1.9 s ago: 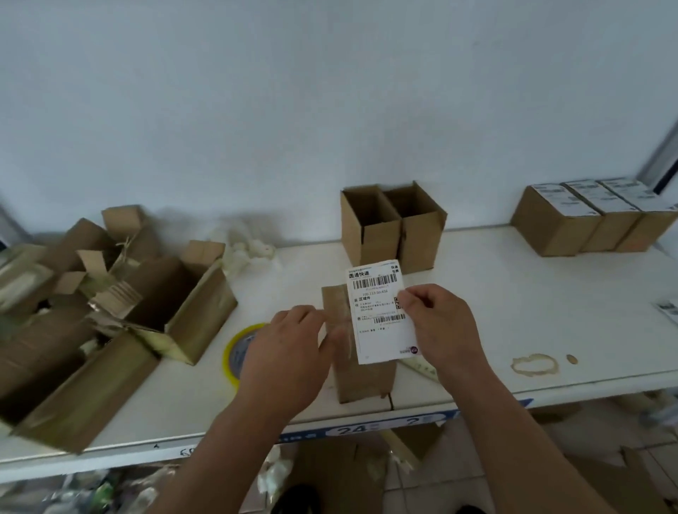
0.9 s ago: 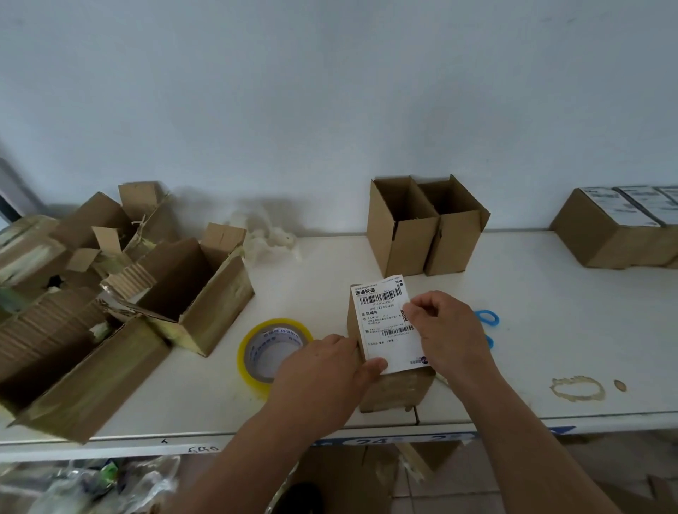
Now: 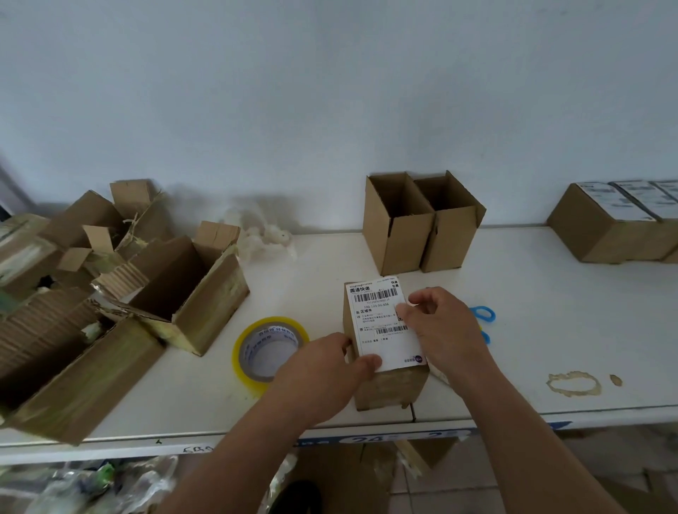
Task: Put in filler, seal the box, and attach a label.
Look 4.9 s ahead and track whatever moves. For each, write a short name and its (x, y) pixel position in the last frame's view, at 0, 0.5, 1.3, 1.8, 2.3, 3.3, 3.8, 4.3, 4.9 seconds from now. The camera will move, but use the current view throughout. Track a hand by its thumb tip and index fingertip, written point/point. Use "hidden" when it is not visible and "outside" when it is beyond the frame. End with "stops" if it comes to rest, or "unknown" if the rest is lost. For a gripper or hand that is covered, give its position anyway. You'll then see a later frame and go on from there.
white shipping label: (386, 324) (381, 326) (376, 345) (369, 323) (388, 328) (386, 323) (399, 327) (439, 320) (610, 221)
sealed small cardboard box: (383, 352) (379, 347) (373, 354) (375, 349) (390, 350) (390, 352) (395, 348) (433, 338) (588, 258)
left hand: (376, 347)/(357, 334) (384, 343)/(371, 344) (384, 349)/(370, 355) (382, 347)/(372, 355) (386, 350)/(378, 361) (383, 357)/(385, 367) (388, 353)/(383, 367) (423, 404)/(402, 350) (549, 288)/(526, 277)
right hand: (401, 300)/(409, 295) (363, 277)/(380, 280) (347, 290)/(335, 263) (364, 295)/(390, 268) (391, 302)/(401, 290) (362, 319)/(391, 297) (391, 323)/(395, 325) (431, 330)/(428, 323) (602, 247)/(578, 263)

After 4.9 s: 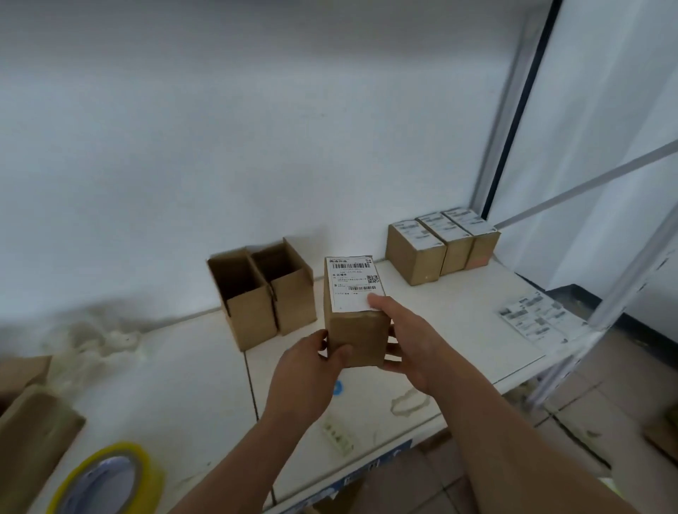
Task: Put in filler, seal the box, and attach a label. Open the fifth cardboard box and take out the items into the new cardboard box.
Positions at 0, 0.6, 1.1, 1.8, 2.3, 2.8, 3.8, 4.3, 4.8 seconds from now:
white shipping label: (355, 283) (389, 247) (390, 245) (383, 246) stops
sealed small cardboard box: (356, 312) (385, 268) (386, 261) stops
left hand: (347, 338)/(338, 329) (385, 285)/(376, 290) (388, 278)/(380, 284) (310, 344)/(301, 350) outside/(4, 513) outside outside outside outside
right hand: (369, 298)/(364, 311) (398, 253)/(396, 262) (406, 250)/(407, 269) (348, 331)/(351, 330) (89, 461)/(109, 443) outside outside outside outside

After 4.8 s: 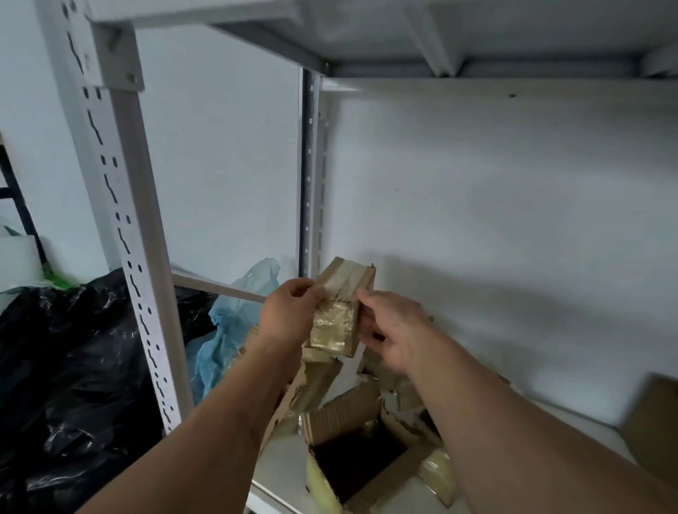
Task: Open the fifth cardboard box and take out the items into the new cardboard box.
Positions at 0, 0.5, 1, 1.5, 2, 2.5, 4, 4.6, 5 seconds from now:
worn taped cardboard box: (341, 306) (409, 296) (561, 361) outside outside outside outside outside outside
left hand: (326, 288)/(324, 284) (380, 290)/(387, 282) (536, 354)/(537, 347) outside outside outside outside outside outside
right hand: (357, 294)/(356, 297) (425, 298)/(424, 301) (592, 365)/(592, 366) outside outside outside outside outside outside

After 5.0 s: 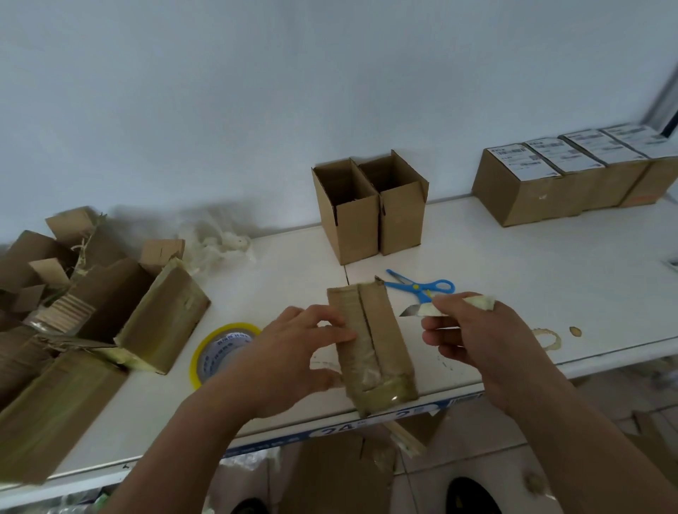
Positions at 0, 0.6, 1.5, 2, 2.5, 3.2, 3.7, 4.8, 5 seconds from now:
worn taped cardboard box: (372, 346) (377, 323) (380, 321) (371, 317) (366, 326) (366, 323) (371, 323) (380, 315) (372, 317)
pale utility knife: (447, 307) (494, 304) (471, 326) (497, 293) (375, 272) (388, 291) (461, 313) (473, 317) (477, 320)
left hand: (346, 374)/(358, 325) (398, 350)/(366, 319) (385, 336)/(362, 316) (342, 303)/(325, 284) (333, 299)/(330, 284) (334, 300)/(327, 284) (335, 297)/(329, 284) (419, 338)/(389, 292) (400, 346)/(379, 292)
right hand: (434, 298)/(429, 305) (472, 291)/(463, 294) (460, 322)/(451, 322) (479, 287)/(467, 285) (359, 266)/(362, 283) (374, 290)/(377, 303) (441, 314)/(445, 328) (473, 311)/(455, 332) (434, 290)/(430, 295)

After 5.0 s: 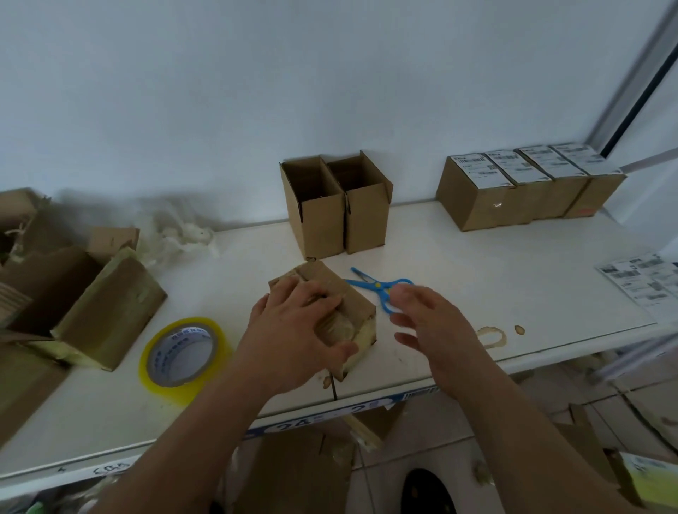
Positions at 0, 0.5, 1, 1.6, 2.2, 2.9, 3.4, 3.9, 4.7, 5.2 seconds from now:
worn taped cardboard box: (333, 313) (275, 330) (235, 338) (223, 334) (224, 335) (232, 334) (220, 330) (217, 340) (224, 334) (208, 307)
left hand: (358, 341)/(341, 288) (284, 353)/(279, 304) (221, 301)/(223, 316) (151, 294)/(160, 274) (169, 294)/(156, 293) (207, 311)/(217, 309) (202, 280)/(186, 244) (193, 256)/(195, 285) (198, 241)/(198, 243) (289, 170)/(290, 201)
right hand: (393, 288)/(389, 292) (288, 316)/(276, 302) (232, 333)/(225, 310) (229, 329)/(224, 306) (207, 311)/(228, 302) (225, 314)/(245, 297) (227, 307)/(236, 297) (235, 304)/(221, 324) (279, 276)/(275, 292) (331, 175)/(325, 196)

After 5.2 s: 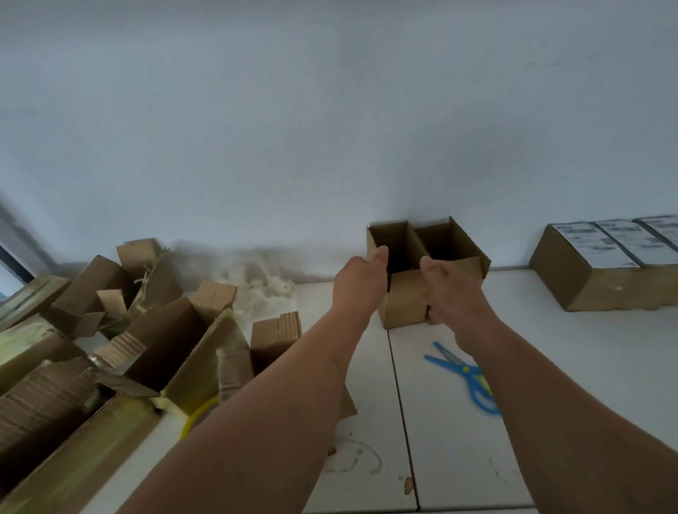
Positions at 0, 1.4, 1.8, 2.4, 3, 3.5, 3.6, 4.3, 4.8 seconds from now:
worn taped cardboard box: (278, 355) (278, 355) (278, 355) (293, 400) (290, 401) (289, 400) (288, 400) (281, 390) (281, 390)
open empty cardboard box: (400, 273) (426, 463) (399, 452) (399, 452) (399, 452) (399, 452) (399, 452) (399, 452) (451, 470)
orange tube with white cap: (287, 413) (287, 413) (287, 413) (287, 413) (279, 423) (257, 396) (253, 388) (435, 394) (474, 391)
left hand: (381, 245)/(376, 273) (396, 444)/(395, 469) (267, 375)/(271, 386) (255, 391)/(251, 388) (258, 393)/(252, 384) (254, 389)/(251, 380) (256, 389)/(250, 382) (386, 376)/(384, 359) (395, 372)/(399, 378)
right hand: (425, 255)/(419, 277) (481, 458)/(471, 486) (343, 367)/(344, 367) (263, 346)/(272, 364) (262, 365)/(262, 387) (252, 347)/(260, 341) (252, 339)/(261, 331) (466, 340)/(466, 327) (512, 342)/(508, 330)

